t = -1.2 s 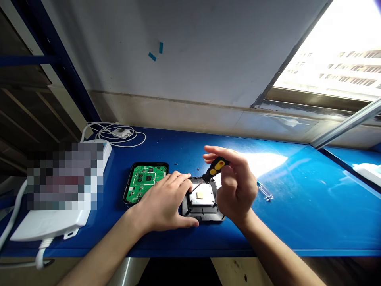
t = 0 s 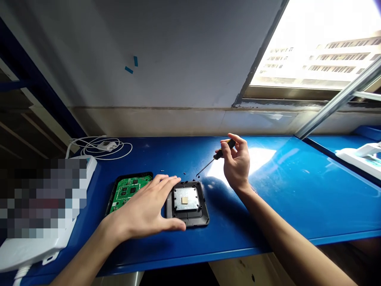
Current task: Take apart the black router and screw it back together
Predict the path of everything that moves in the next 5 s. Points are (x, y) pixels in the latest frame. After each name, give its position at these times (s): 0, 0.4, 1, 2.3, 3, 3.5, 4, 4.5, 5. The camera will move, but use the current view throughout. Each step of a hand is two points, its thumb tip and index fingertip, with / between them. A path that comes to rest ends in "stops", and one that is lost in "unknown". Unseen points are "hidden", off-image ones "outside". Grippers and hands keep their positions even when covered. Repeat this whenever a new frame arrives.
black and yellow screwdriver: (217, 156) (221, 154) (221, 169) (209, 180) stops
silver metal plate with yellow pad: (186, 199) (186, 199) (186, 199) (179, 179) (187, 177) (185, 179) (186, 184) (183, 186) (188, 189)
left hand: (185, 222)/(181, 180) (201, 172)/(196, 175) (193, 177)/(190, 176) (178, 183)/(184, 169) (176, 183)/(180, 164) (177, 184)/(178, 167) (178, 188)/(180, 172) (187, 195)/(185, 176) (188, 194)/(190, 175)
right hand: (223, 143)/(228, 136) (229, 141)/(233, 135) (212, 159)/(213, 153) (188, 195)/(188, 165) (194, 187)/(193, 166) (192, 188)/(191, 166) (189, 197)/(191, 173) (183, 204)/(185, 176) (183, 198)/(182, 175)

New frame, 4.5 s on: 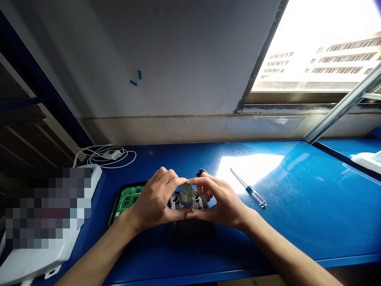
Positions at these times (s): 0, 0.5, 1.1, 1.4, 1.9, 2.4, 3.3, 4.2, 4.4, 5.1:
black and yellow screwdriver: (208, 184) (208, 184) (208, 184) (208, 184) (208, 184) (208, 184) (208, 184) (208, 184) (213, 189) (222, 167)
silver metal plate with yellow pad: (186, 195) (192, 199) (188, 187) (189, 186) (189, 189) (188, 198) (187, 191) (189, 202) (190, 208) (189, 210)
left hand: (190, 205)/(188, 185) (192, 204)/(192, 185) (182, 198)/(182, 177) (178, 195)/(182, 175) (181, 199)/(183, 178) (190, 207)/(189, 186) (187, 202)/(185, 178) (188, 213)/(186, 195) (188, 220)/(184, 202) (190, 221)/(186, 203)
right hand: (186, 215)/(188, 185) (187, 208)/(185, 184) (194, 199)/(194, 175) (194, 198)/(196, 175) (192, 203)/(196, 177) (189, 207)/(189, 185) (190, 203)/(191, 178) (199, 182)/(198, 166) (205, 172)/(204, 160) (219, 160)/(222, 143)

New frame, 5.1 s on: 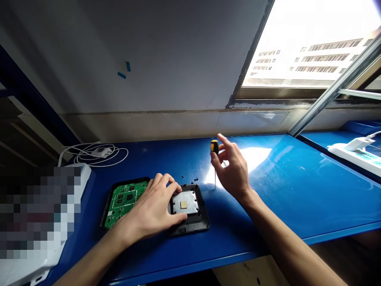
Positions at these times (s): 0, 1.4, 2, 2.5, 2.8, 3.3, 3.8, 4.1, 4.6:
black and yellow screwdriver: (215, 160) (207, 167) (207, 167) (209, 167) (208, 168) (208, 168) (206, 169) (203, 169) (196, 170)
left hand: (185, 214)/(181, 197) (193, 217)/(187, 199) (196, 221)/(194, 194) (198, 221)/(193, 195) (199, 221)/(192, 195) (199, 220)/(192, 198) (198, 218)/(192, 200) (197, 216)/(192, 200) (196, 215)/(191, 201)
right hand: (213, 154)/(215, 137) (214, 153)/(215, 141) (213, 154)/(214, 141) (215, 154)/(216, 140) (213, 157)/(215, 142) (213, 157)/(216, 142) (213, 161)/(214, 142) (208, 162)/(209, 143) (200, 165)/(197, 146)

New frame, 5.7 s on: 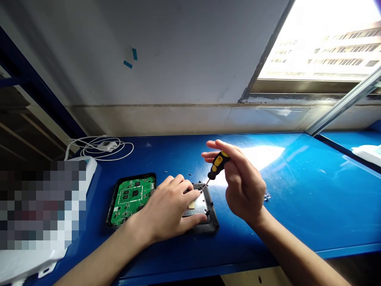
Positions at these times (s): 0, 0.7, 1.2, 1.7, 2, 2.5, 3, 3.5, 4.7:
black and yellow screwdriver: (213, 173) (212, 173) (209, 173) (211, 171) (210, 172) (209, 173) (207, 174) (210, 175) (228, 167)
right hand: (222, 164)/(215, 145) (217, 164)/(212, 145) (205, 168)/(209, 150) (220, 163)/(215, 140) (210, 161)/(208, 145) (217, 162)/(211, 141) (214, 164)/(210, 151) (215, 167)/(212, 151) (233, 156)/(237, 143)

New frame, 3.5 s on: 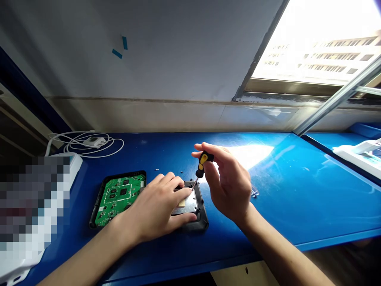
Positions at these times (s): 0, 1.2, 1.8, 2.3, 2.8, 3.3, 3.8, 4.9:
black and yellow screwdriver: (200, 172) (219, 164) (212, 172) stops
small black screw: hidden (203, 183) (198, 208) stops
left hand: (194, 216)/(190, 199) (191, 218)/(191, 196) (194, 221)/(187, 203) (196, 224)/(187, 204) (196, 227)/(189, 208) (196, 233)/(194, 211) stops
right hand: (206, 164)/(202, 147) (224, 153)/(229, 140) (218, 151)/(217, 142) (214, 152)/(213, 144) stops

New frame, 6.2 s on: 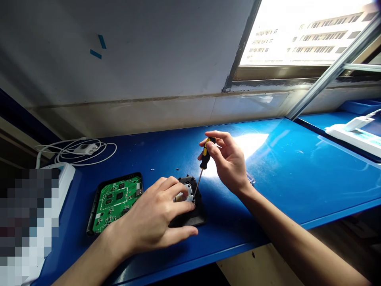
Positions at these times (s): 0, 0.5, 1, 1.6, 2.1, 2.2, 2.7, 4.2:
black and yellow screwdriver: (204, 165) (203, 165) (204, 166) (203, 166) (203, 166) (203, 166) (202, 167) (201, 177)
left hand: (197, 231)/(196, 210) (197, 231)/(195, 210) (197, 230)/(196, 210) (198, 230)/(196, 210) (197, 231)/(195, 211) (196, 232)/(195, 212) (197, 230)/(195, 209) (193, 219)/(192, 210)
right hand: (207, 143)/(207, 137) (206, 143)/(206, 137) (206, 143)/(206, 136) (207, 143)/(206, 137) (205, 143)/(206, 137) (205, 143)/(206, 137) (207, 144)/(205, 138) (209, 161)/(201, 148)

